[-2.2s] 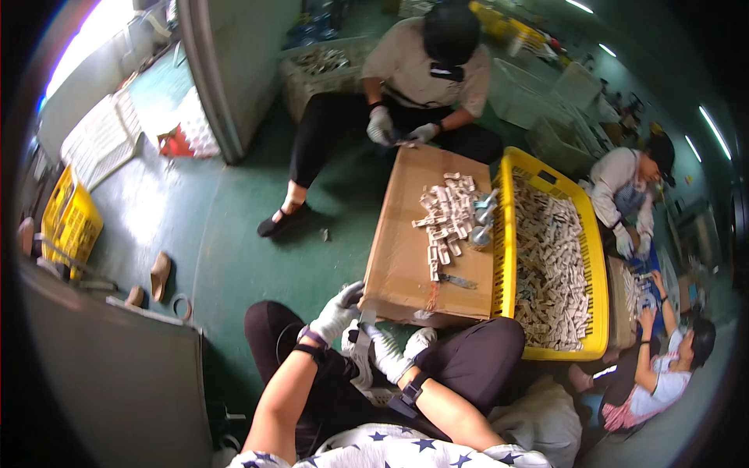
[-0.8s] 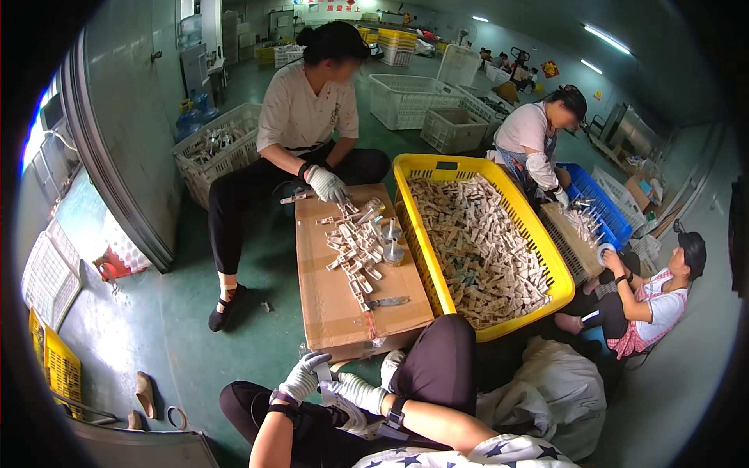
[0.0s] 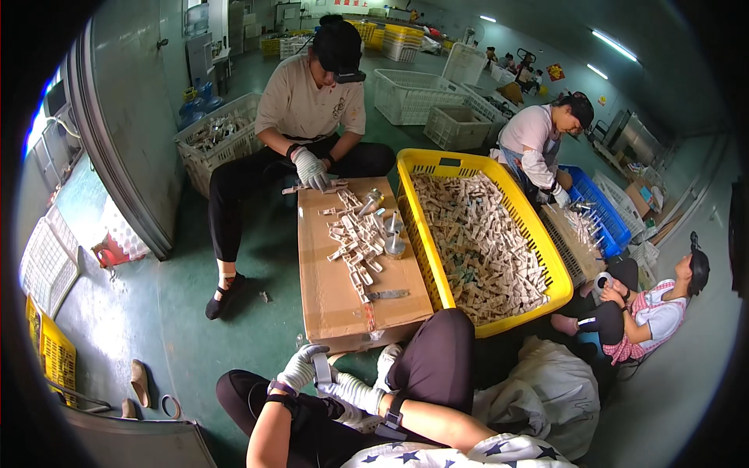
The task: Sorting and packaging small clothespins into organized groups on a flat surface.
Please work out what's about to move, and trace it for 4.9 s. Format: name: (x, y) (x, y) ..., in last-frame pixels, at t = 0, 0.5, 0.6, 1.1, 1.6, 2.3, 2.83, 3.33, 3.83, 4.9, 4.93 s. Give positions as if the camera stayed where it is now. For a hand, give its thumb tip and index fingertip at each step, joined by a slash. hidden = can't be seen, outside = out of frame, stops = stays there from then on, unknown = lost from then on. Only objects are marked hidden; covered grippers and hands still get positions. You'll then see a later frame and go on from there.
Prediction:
roll of tape: (322, 370) (319, 371) (319, 371) (312, 375) (317, 377) (322, 382) (322, 380) (333, 381) (328, 380) (320, 374) (320, 375)
left hand: (321, 356)/(326, 350) (318, 357)/(325, 351) (320, 357)/(325, 349) (313, 360)/(316, 351) (315, 347)/(320, 346) (320, 349)/(326, 347) (322, 362)/(327, 356) (335, 371)/(340, 359) (331, 375)/(338, 360) (326, 351)/(324, 355) (326, 352)/(324, 355)
right hand: (321, 388)/(314, 372) (318, 387)/(313, 377) (318, 384)/(313, 377) (324, 389)/(316, 385) (325, 366)/(320, 360) (312, 348)/(309, 341) (307, 348)/(307, 343) (326, 327)/(327, 323) (335, 337)/(339, 335) stops

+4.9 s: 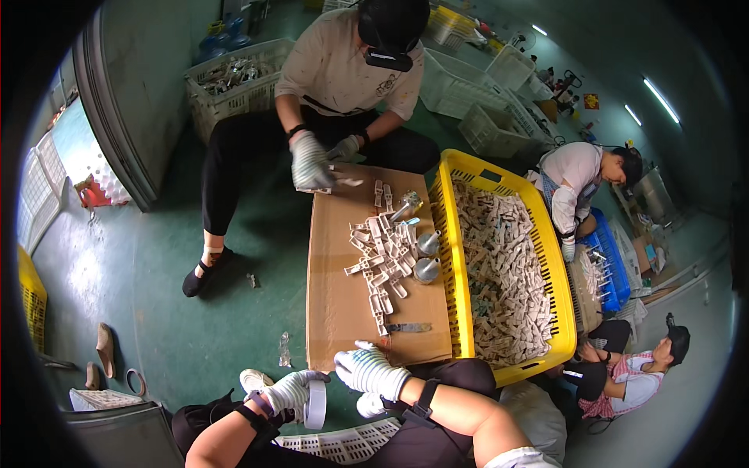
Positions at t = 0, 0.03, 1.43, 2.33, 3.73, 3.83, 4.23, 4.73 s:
left hand: (324, 378)/(321, 382) (324, 379)/(321, 382) (315, 393)/(323, 380) (320, 382)/(325, 379) (310, 392)/(324, 380) (312, 393)/(324, 379) (323, 390)/(329, 383) (323, 380)/(324, 379)

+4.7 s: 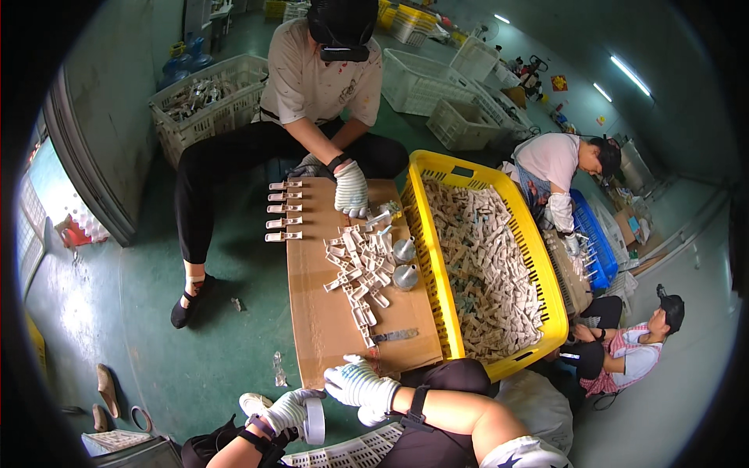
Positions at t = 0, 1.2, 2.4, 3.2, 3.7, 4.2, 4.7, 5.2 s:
left hand: (320, 396)/(321, 395) (319, 400)/(319, 398) (314, 409)/(322, 397) (320, 396)/(323, 391) (315, 411)/(323, 396) (316, 409)/(324, 396) (313, 399)/(324, 389) (329, 395)/(333, 393)
right hand: (330, 386)/(332, 378) (332, 385)/(335, 378) (330, 386)/(334, 379) (331, 386)/(334, 378) (330, 385)/(334, 378) (331, 386)/(336, 379) (392, 332)/(387, 316) (402, 337)/(404, 330)

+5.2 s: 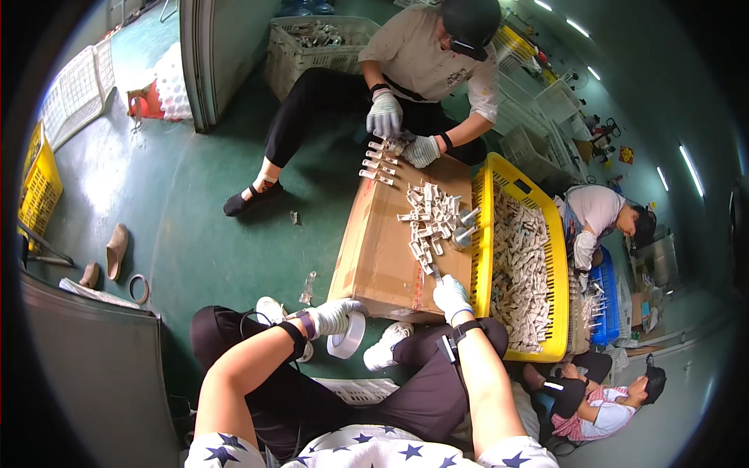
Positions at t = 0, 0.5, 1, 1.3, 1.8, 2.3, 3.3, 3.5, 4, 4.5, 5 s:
flat metal cutter blade: (437, 274) (415, 289) (421, 278) (418, 278) (419, 278) (418, 278) (417, 278) (419, 278) (422, 283) (426, 281) (391, 281)
left hand: (358, 316)/(363, 316) (364, 314)/(371, 308) (367, 313)/(370, 313) (365, 312)/(367, 312) (365, 309)/(367, 310) (364, 311)/(366, 311) (364, 307)/(368, 308) (364, 306)/(368, 306) (365, 304)/(368, 306) (362, 302)/(365, 299) (359, 317)/(367, 307)
right hand: (441, 288)/(444, 284) (426, 293)/(429, 289) (425, 289)/(431, 284) (422, 288)/(428, 284) (423, 289)/(428, 284) (421, 289)/(428, 284) (421, 290)/(428, 284) (422, 289)/(429, 284) (422, 289)/(429, 284) (427, 296)/(432, 289) (400, 289)/(402, 283)

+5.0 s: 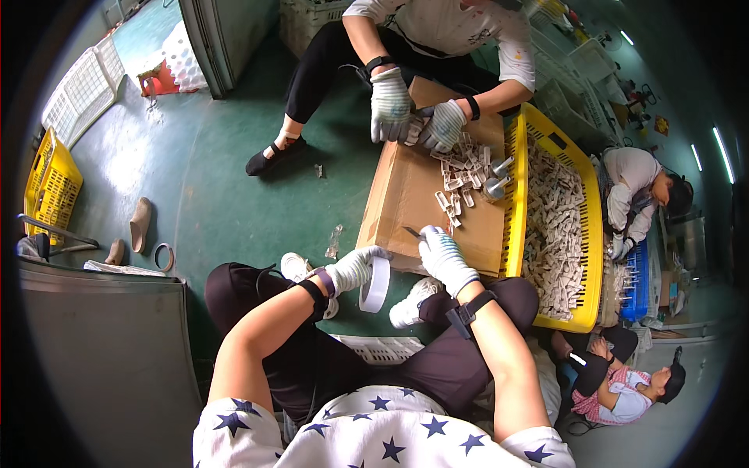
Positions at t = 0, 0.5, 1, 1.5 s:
roll of tape: (374, 284) (371, 294) (361, 298) (364, 305)
flat metal cutter blade: (414, 234) (393, 250) (370, 255) hidden
left hand: (380, 273)/(390, 262) (369, 282)/(387, 268) (358, 280)/(372, 270) (362, 290)/(385, 285)
right hand: (424, 243)/(426, 236) (403, 254)/(405, 250) (382, 257)/(382, 254) (442, 244)/(439, 238)

